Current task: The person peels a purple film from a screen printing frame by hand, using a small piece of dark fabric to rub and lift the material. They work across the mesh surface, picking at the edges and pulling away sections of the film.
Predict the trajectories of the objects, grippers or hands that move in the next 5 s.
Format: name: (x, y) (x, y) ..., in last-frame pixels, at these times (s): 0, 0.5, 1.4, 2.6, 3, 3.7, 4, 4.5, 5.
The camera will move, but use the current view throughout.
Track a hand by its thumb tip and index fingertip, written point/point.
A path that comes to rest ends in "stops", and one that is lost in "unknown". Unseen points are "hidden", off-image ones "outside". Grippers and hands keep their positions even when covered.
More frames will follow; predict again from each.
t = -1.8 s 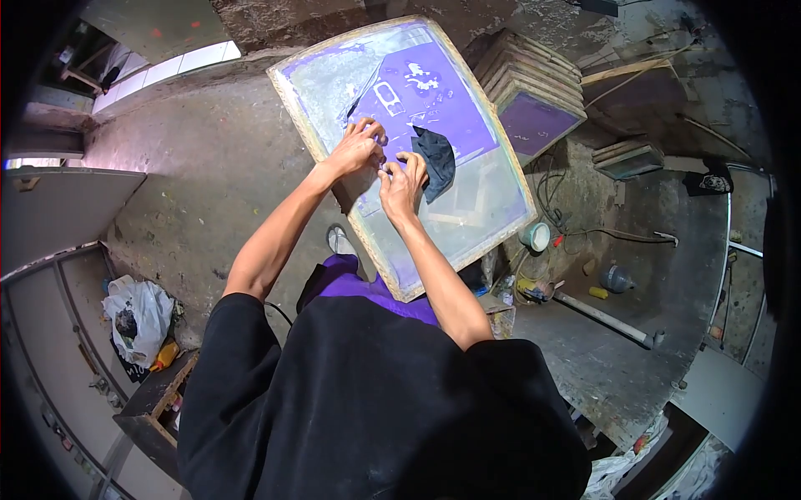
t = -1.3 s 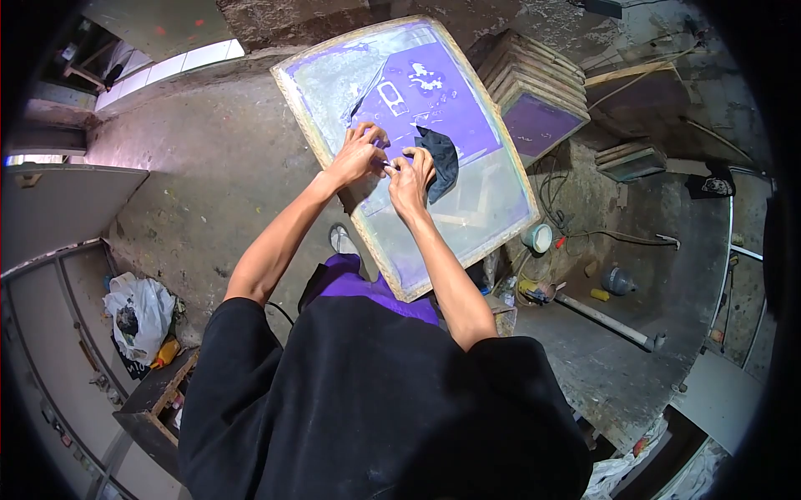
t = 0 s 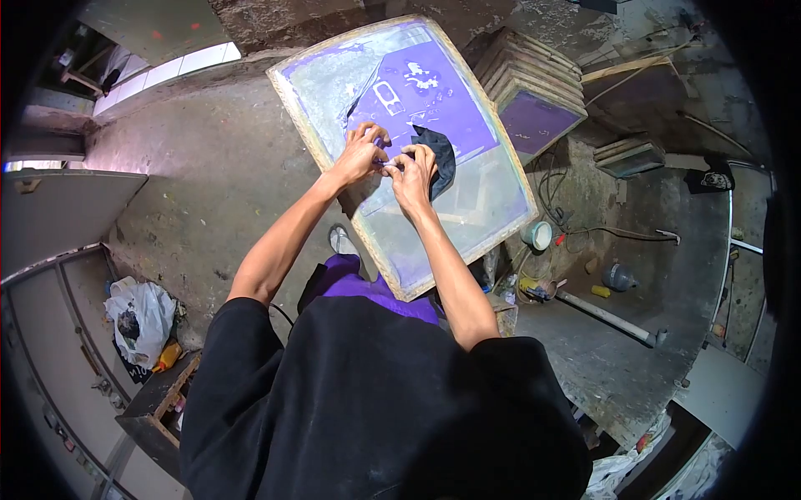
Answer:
dark fabric piece: (438, 159) (438, 159) (438, 159) (419, 219) (415, 225) stops
right hand: (390, 170)/(394, 165) (386, 175)/(392, 170) (391, 172)/(397, 165) (421, 216)/(423, 205) (394, 173)/(398, 161) (399, 164)/(402, 159) (392, 170)/(395, 162) stops

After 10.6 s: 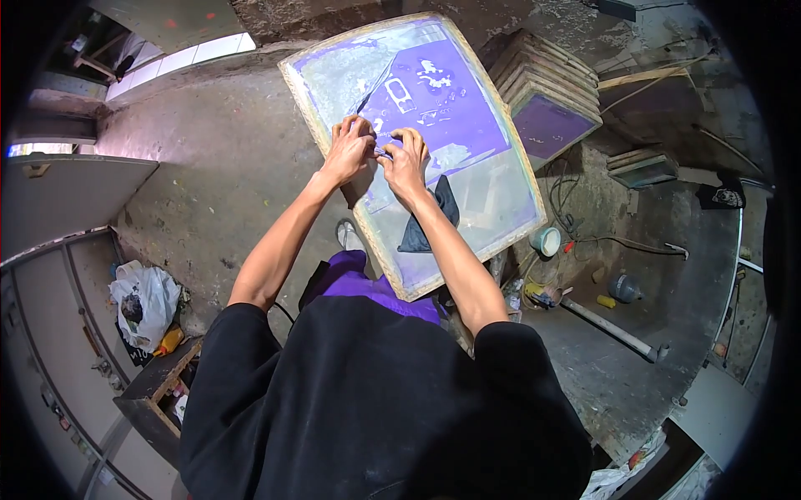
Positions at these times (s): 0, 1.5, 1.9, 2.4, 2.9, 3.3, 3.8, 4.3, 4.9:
purple film: (379, 151) (375, 145) (369, 148) (367, 144) (370, 143) (371, 139) stops
left hand: (371, 158)/(373, 144) (361, 153)/(365, 144) (360, 150)/(364, 141) (359, 152)/(363, 143) (359, 142)/(363, 137) (360, 145)/(364, 139) (359, 148)/(365, 142) (364, 145)/(372, 136) (356, 137)/(363, 131)
right hand: (381, 160)/(384, 149) (380, 154)/(384, 142) (370, 157)/(371, 148) (373, 148)/(374, 146) (369, 153)/(370, 146) (371, 151)/(372, 147) (376, 146)/(375, 143) (367, 149)/(374, 145) (369, 147)/(376, 143)

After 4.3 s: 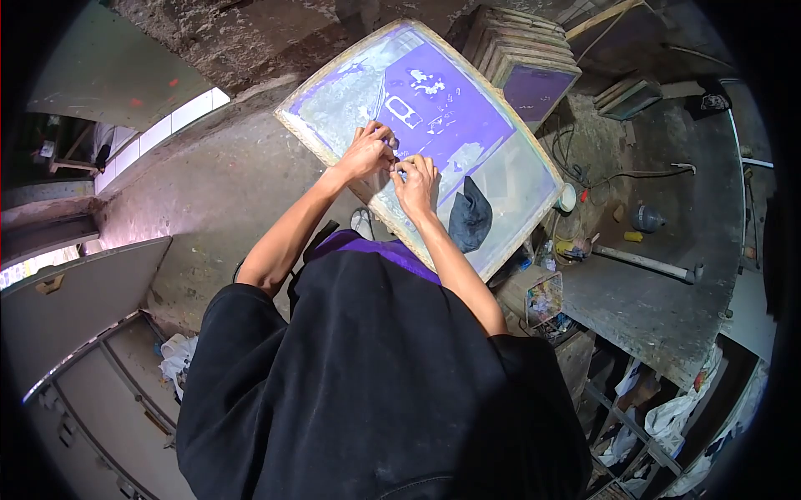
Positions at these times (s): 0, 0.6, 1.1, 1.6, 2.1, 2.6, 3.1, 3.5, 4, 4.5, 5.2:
left hand: (386, 170)/(391, 159) (376, 165)/(381, 157) (372, 160)/(380, 153) (372, 161)/(380, 151) (375, 158)/(383, 151) (374, 160)/(381, 152) (376, 165)/(385, 153) (377, 162)/(385, 154) (377, 161)/(383, 152) (378, 165)/(385, 155) (388, 175)/(386, 163)

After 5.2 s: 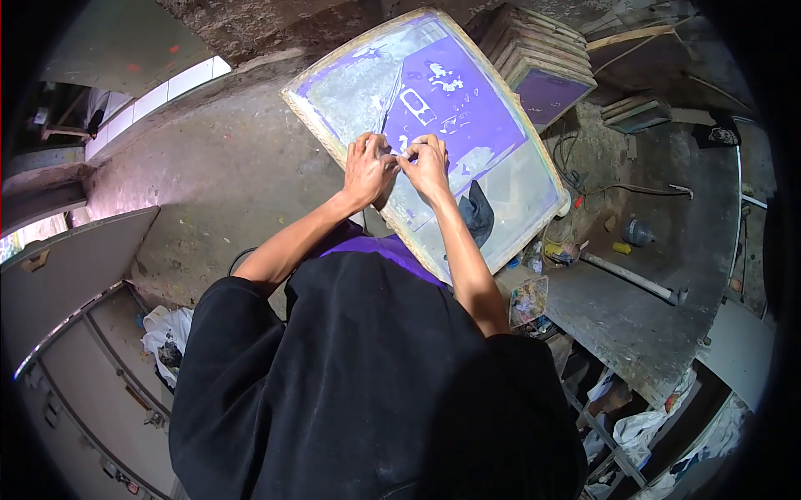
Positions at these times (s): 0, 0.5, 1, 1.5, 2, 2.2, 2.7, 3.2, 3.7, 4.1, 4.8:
purple film: (397, 154) (396, 155) (398, 151) (404, 152) (402, 154) (400, 155) (401, 159) (408, 156) (401, 157) (405, 159) (412, 164)
right hand: (399, 160)/(405, 158) (398, 162)/(405, 159) (401, 159)/(407, 156) (403, 166)/(407, 159) (402, 170)/(404, 162) (403, 166)/(406, 158) (405, 162)/(408, 158) (408, 165)/(412, 162) (406, 169)/(410, 163) (407, 166)/(409, 162) (409, 176)/(416, 166)

